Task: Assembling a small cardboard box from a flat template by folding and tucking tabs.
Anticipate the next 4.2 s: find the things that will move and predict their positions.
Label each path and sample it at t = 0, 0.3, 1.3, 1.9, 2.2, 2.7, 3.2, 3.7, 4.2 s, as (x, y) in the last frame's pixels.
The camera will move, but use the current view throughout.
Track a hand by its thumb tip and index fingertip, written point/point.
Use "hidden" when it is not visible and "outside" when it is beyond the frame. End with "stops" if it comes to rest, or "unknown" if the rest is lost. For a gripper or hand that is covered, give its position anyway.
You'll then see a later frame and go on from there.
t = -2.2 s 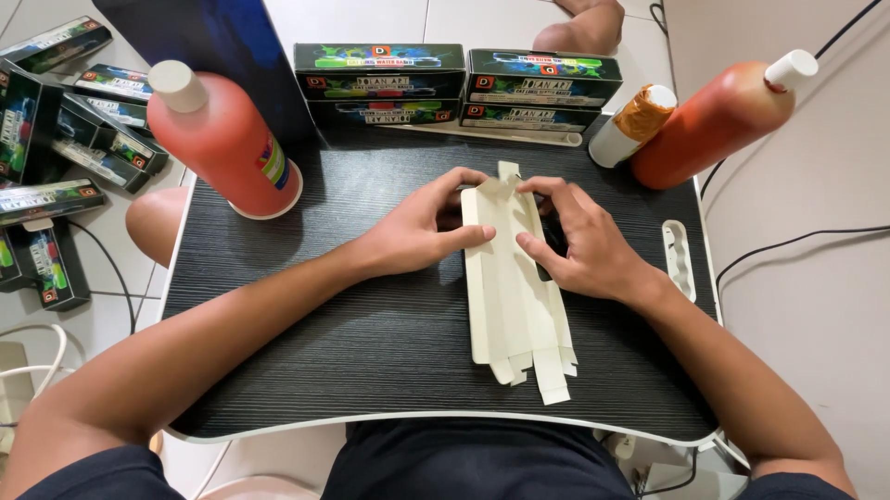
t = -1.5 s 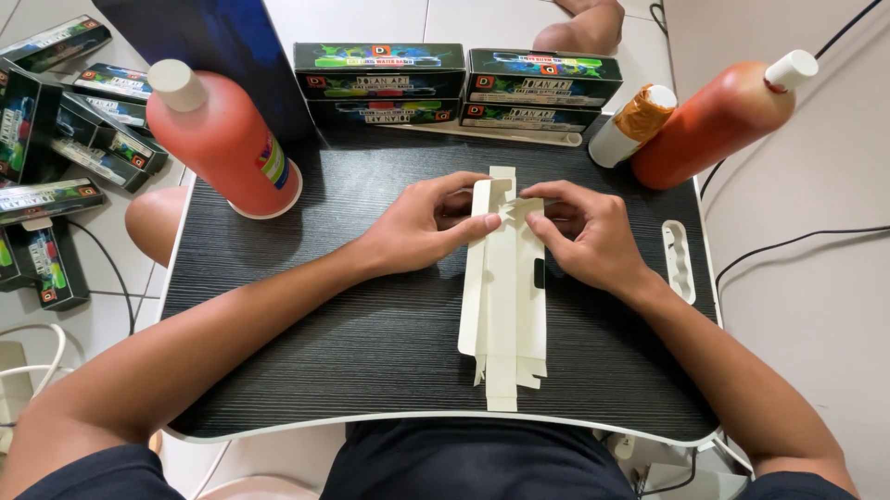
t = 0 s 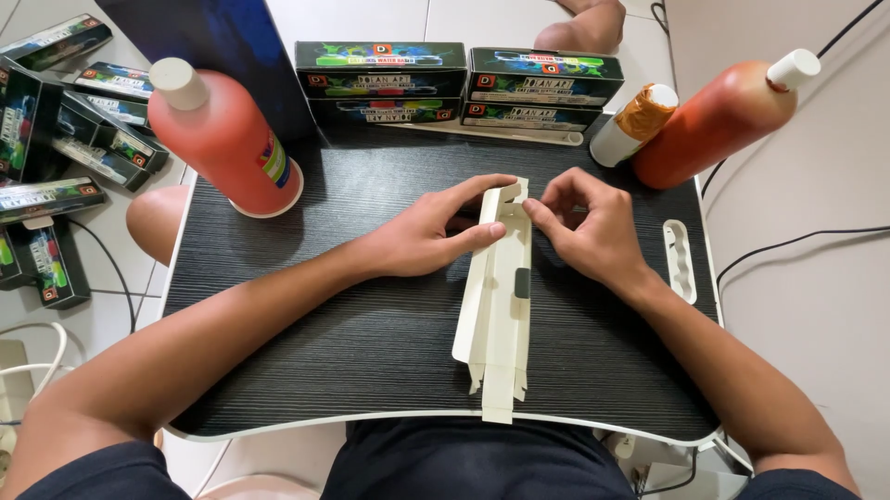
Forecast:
small printed cardboard box with cream interior: (496, 292) (495, 294) (528, 285) (548, 282) (550, 277) (535, 235) (496, 276) stops
left hand: (500, 229)/(510, 182) (500, 236)/(503, 184) (483, 248)/(494, 197) (493, 250)/(497, 208) (497, 247)/(496, 211) (481, 270)/(478, 267) (492, 227)/(495, 163) (486, 228)/(485, 183) (481, 228)/(488, 193)
right hand: (528, 206)/(543, 206) (529, 247)/(546, 224) (548, 242)/(534, 205) (532, 230)/(520, 207) (535, 266)/(542, 239) (557, 239)/(530, 239) (533, 270)/(505, 291) (518, 232)/(521, 183) (512, 236)/(506, 167)

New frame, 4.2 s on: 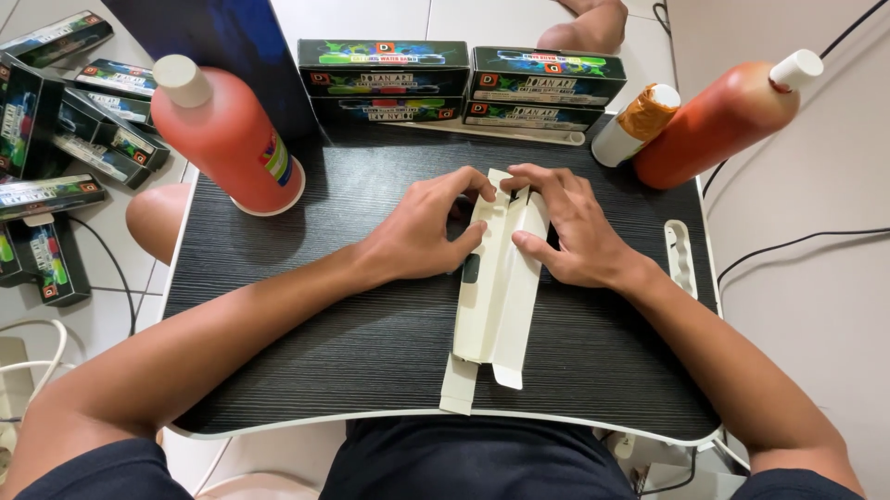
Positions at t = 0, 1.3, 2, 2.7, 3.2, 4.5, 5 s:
left hand: (482, 229)/(490, 194) (493, 233)/(506, 176) (494, 239)/(502, 179) (494, 231)/(503, 176) (493, 228)/(504, 182) (493, 233)/(502, 197) (475, 208)/(504, 200)
right hand: (513, 238)/(508, 169) (527, 214)/(526, 198) (525, 215)/(522, 198) (523, 207)/(512, 196) (524, 208)/(514, 194) (525, 214)/(514, 197) (519, 214)/(520, 201)

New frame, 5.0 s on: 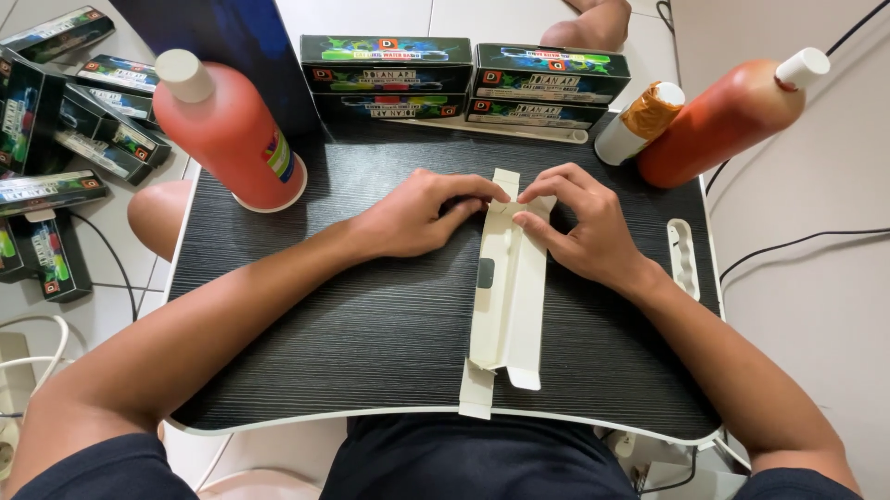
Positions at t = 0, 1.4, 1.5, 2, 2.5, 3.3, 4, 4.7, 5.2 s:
small printed cardboard box with cream interior: (509, 287) (525, 185) stops
left hand: (476, 206)/(505, 199) (448, 209)/(436, 204) (447, 210)/(436, 204) (444, 204)/(437, 204) (445, 197)/(448, 196) (443, 186)/(424, 159) (444, 190)/(426, 149) (439, 184)/(424, 147) (441, 191)/(437, 141)
right hand: (521, 213)/(521, 200) (595, 226)/(590, 201) (596, 223)/(591, 189) (592, 216)/(597, 204) (599, 205)/(600, 196) (594, 191)/(612, 178) (590, 194)/(615, 185) (599, 194)/(618, 175) (597, 195)/(620, 171)

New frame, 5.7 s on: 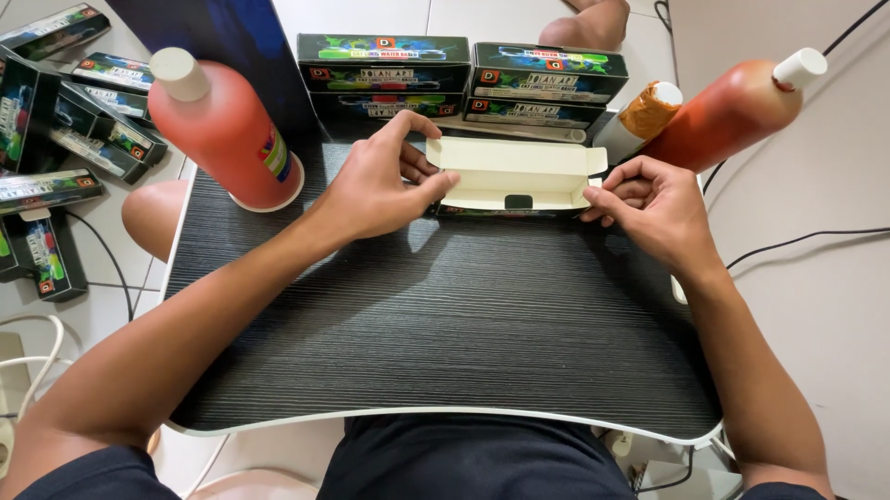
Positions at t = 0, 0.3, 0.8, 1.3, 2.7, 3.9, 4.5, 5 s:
left hand: (443, 181)/(435, 138) (430, 186)/(434, 136) (435, 178)/(433, 131) (439, 181)/(440, 129) (456, 180)/(450, 147) (441, 180)/(469, 170) (442, 179)/(461, 169) (451, 159)/(467, 133)
right hand: (592, 193)/(606, 188) (607, 186)/(609, 190) (595, 184)/(600, 173) (583, 193)/(586, 180) (589, 182)/(592, 203) (591, 190)/(583, 175) (589, 187)/(585, 176) (606, 161)/(600, 153)

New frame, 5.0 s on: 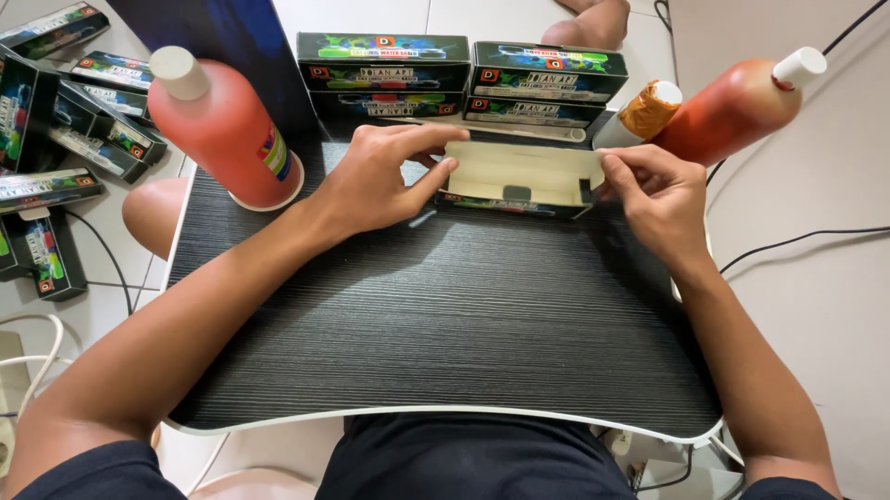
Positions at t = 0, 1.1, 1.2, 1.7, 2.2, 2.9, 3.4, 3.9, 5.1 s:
left hand: (451, 158)/(467, 131) (451, 166)/(470, 158) (451, 165)/(471, 165) (438, 183)/(459, 184) (443, 187)/(461, 179) (463, 188)/(468, 178) (464, 195)/(464, 186) (461, 195)/(462, 193) (438, 207)/(445, 146)
right hand: (606, 160)/(600, 152) (603, 177)/(590, 166) (599, 179)/(589, 162) (590, 196)/(591, 173) (589, 201)/(587, 184) (570, 195)/(577, 190) (566, 200)/(560, 190) (561, 198)/(559, 189) (585, 209)/(584, 171)

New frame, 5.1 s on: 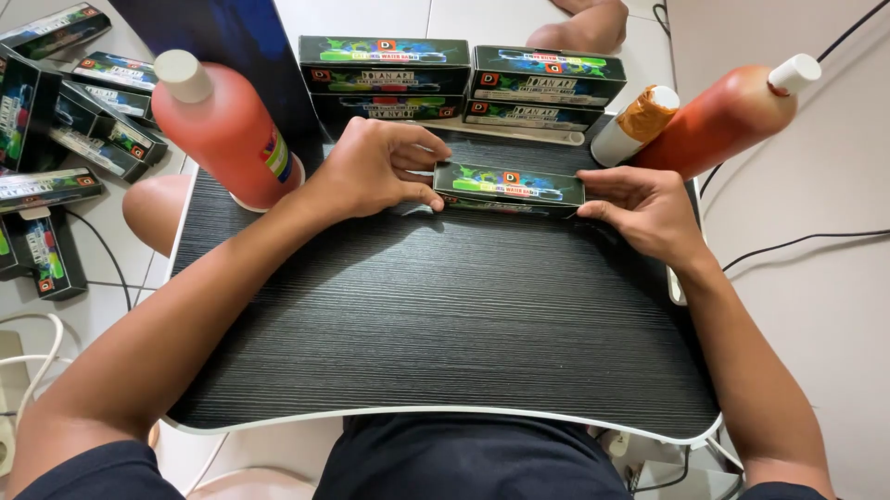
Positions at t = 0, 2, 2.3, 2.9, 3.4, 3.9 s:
small printed cardboard box with cream interior: (508, 189) hidden hidden (68, 159) stops
right hand: (585, 211)/(583, 173) (571, 219)/(564, 204) (572, 219)/(564, 207) (577, 223)/(566, 210) (866, 189)/(848, 184) (677, 259)/(677, 257)

